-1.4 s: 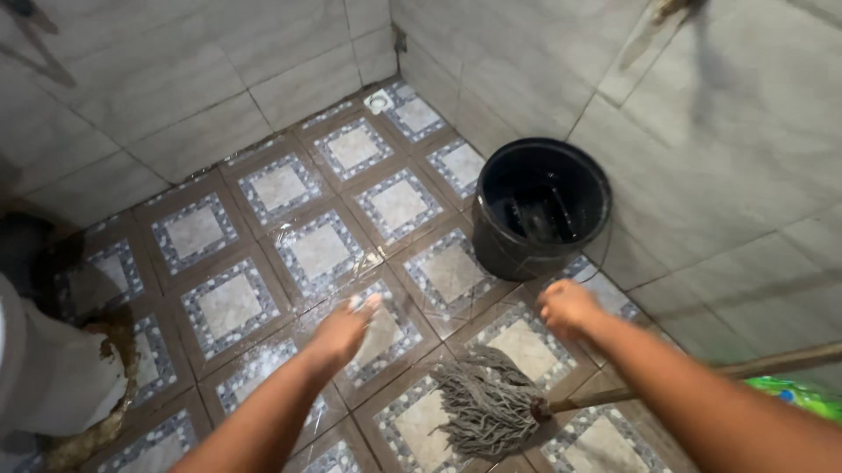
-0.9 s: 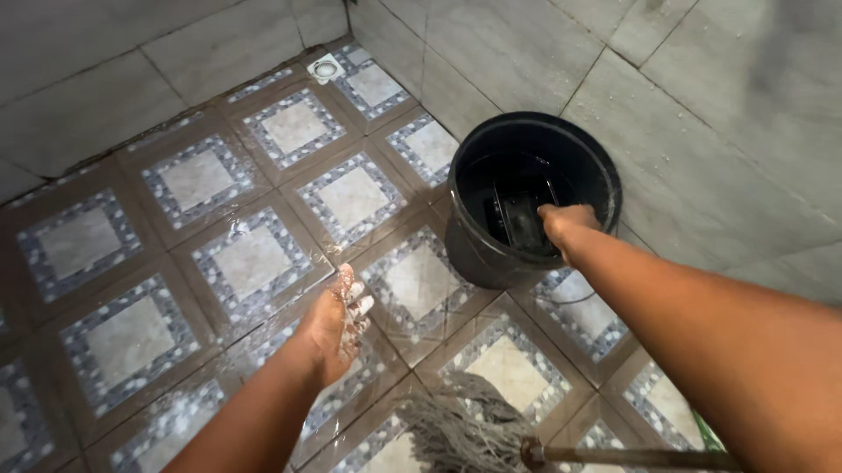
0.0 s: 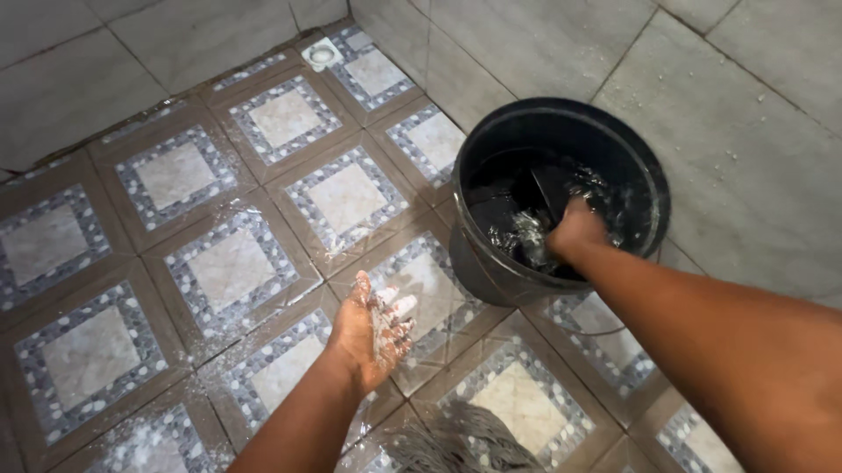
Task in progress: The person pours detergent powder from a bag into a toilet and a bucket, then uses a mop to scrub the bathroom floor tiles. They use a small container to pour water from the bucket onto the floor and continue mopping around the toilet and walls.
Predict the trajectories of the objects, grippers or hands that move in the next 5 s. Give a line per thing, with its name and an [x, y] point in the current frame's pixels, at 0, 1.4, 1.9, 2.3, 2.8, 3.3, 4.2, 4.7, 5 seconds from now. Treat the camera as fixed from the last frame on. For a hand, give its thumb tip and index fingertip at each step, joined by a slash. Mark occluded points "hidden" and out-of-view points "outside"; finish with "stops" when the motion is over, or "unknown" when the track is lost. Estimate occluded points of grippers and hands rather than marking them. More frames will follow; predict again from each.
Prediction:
black rectangular plastic container: [533, 208] [312, 178] [190, 177] [424, 23] [541, 218] stops
string mop with wooden handle: [467, 441] [467, 441] [467, 441] [467, 441] [467, 441] [467, 441] outside [709, 8] [383, 56]
left hand: [361, 277]/[401, 290] [309, 316]/[317, 286] [298, 261]/[316, 251] [265, 224]/[293, 212] [356, 364]/[335, 257] unknown
right hand: [570, 221]/[575, 215] [374, 256]/[367, 180] [196, 182]/[217, 172] [399, 117]/[358, 135] [414, 178]/[446, 186] unknown

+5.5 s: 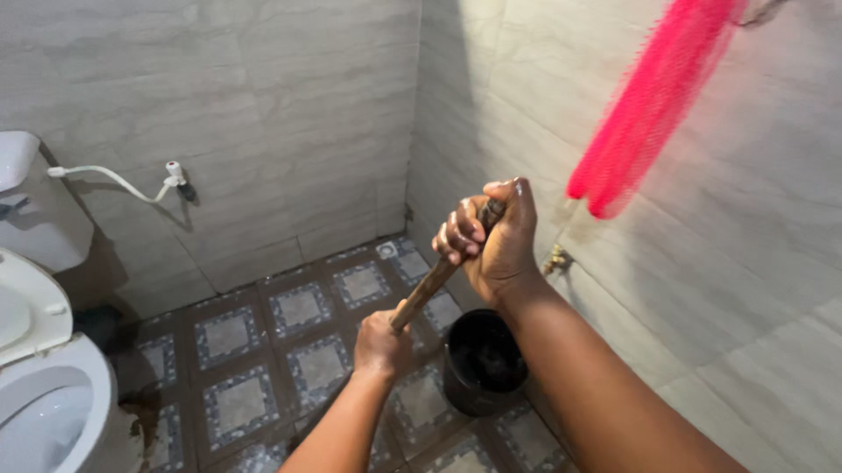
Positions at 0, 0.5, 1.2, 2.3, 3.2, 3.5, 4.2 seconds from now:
string mop with wooden handle: [405, 313] [348, 302] [406, 189] [396, 119] [401, 93] [409, 93] [391, 87]
left hand: [408, 312]/[405, 330] [352, 329]/[348, 340] [410, 236]/[410, 249] [412, 183]/[413, 189] [432, 146]/[425, 162] [435, 151]/[429, 161] [414, 145]/[413, 153]
right hand: [497, 185]/[490, 238] [424, 171]/[419, 213] [481, 97]/[475, 118] [450, 34]/[450, 47] [400, 25]/[407, 39] [454, 14]/[457, 24] [424, 9]/[428, 18]

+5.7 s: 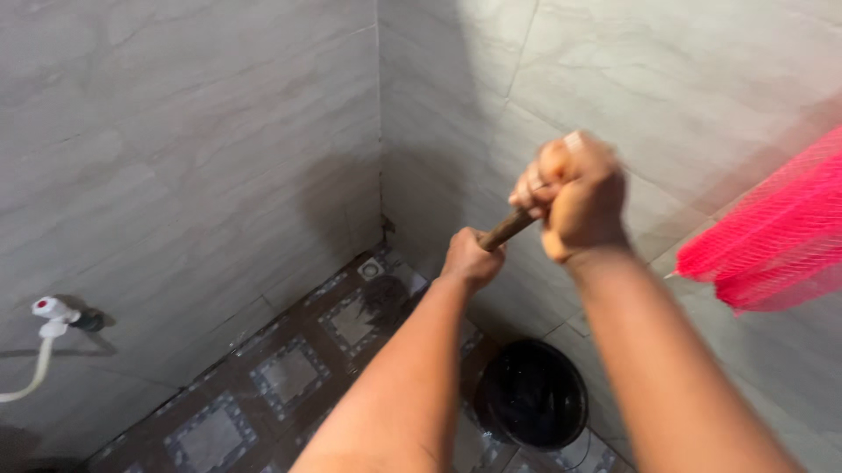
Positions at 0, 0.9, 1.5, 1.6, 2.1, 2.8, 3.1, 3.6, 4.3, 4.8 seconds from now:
string mop with wooden handle: [487, 243] [285, 365] [199, 393] [143, 427] [211, 291] [174, 416] [247, 345] [194, 469] [514, 279] [448, 426]
left hand: [504, 238]/[498, 254] [315, 323]/[315, 323] [254, 370]/[257, 368] [212, 401]/[203, 416] [255, 290]/[256, 290] [250, 393]/[245, 397] [304, 320]/[305, 320] [248, 433]/[243, 438] [520, 262]/[520, 266] [458, 396]/[461, 389]
right hand: [568, 140]/[573, 187] [384, 228]/[399, 249] [301, 272]/[296, 292] [244, 324]/[239, 334] [250, 153]/[260, 186] [289, 324]/[286, 349] [326, 182]/[328, 216] [298, 368]/[300, 404] [618, 142]/[619, 191] [587, 237]/[594, 284]

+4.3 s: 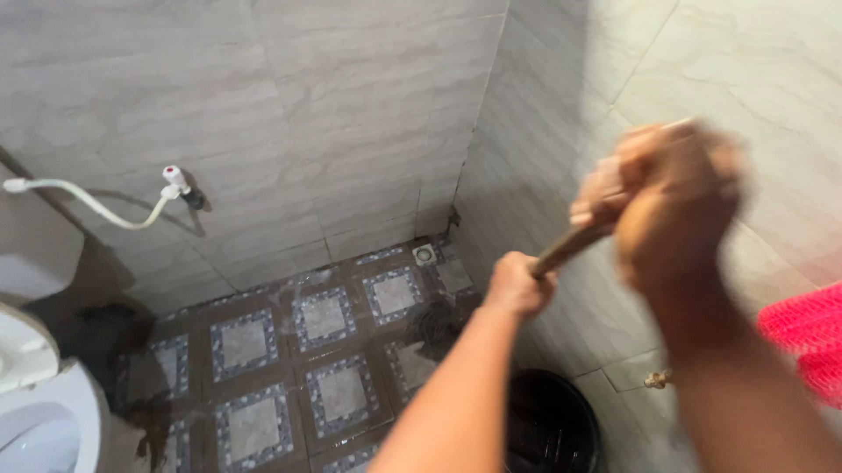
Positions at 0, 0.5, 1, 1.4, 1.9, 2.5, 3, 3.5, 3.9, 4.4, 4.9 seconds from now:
string mop with wooden handle: [533, 272] [421, 391] [350, 372] [407, 390] outside outside outside outside outside outside outside
left hand: [552, 273]/[551, 278] [445, 379]/[451, 375] [401, 327]/[402, 339] [466, 354]/[459, 357] outside [568, 422]/[560, 431] outside outside outside outside outside
right hand: [667, 127]/[655, 181] [618, 243]/[610, 293] [499, 236]/[503, 284] [567, 291]/[573, 367] [398, 456]/outside outside outside outside outside outside unknown

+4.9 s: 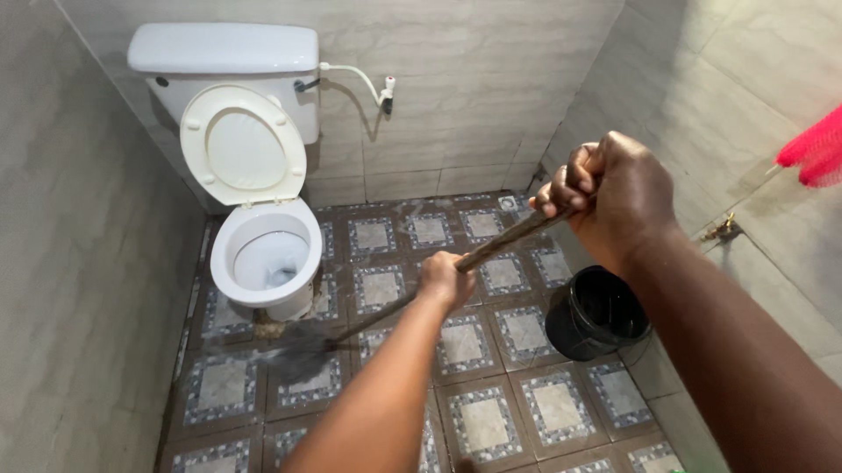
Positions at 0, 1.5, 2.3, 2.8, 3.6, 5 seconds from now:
string mop with wooden handle: [434, 282] [197, 332] [106, 256] [164, 169] [205, 130] [92, 92]
left hand: [467, 272]/[468, 275] [279, 310]/[272, 333] [91, 198]/[136, 204] [162, 160]/[165, 153] [242, 135]/[241, 136] [138, 76]/[142, 86]
right hand: [587, 161]/[596, 168] [150, 305]/[159, 322] [127, 222]/[127, 230] [215, 176]/[214, 187] [196, 80]/[203, 101] outside/[8, 25]

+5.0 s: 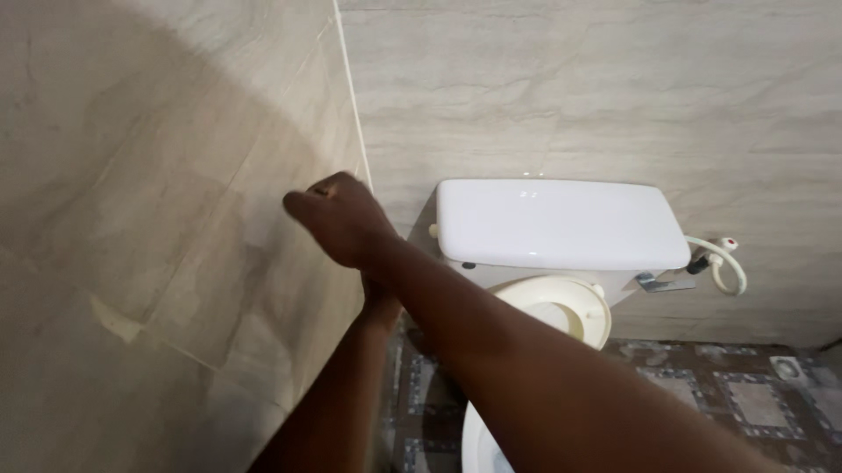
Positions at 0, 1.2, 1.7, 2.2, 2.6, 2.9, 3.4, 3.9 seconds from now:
string mop with wooden handle: [382, 292] [440, 356] [474, 410] outside outside outside outside outside
left hand: [418, 238]/[414, 244] [454, 250]/[447, 276] [500, 316]/[487, 315] outside outside outside outside outside
right hand: [294, 199]/[327, 230] [391, 188]/[397, 228] [474, 286]/[488, 333] outside outside outside unknown

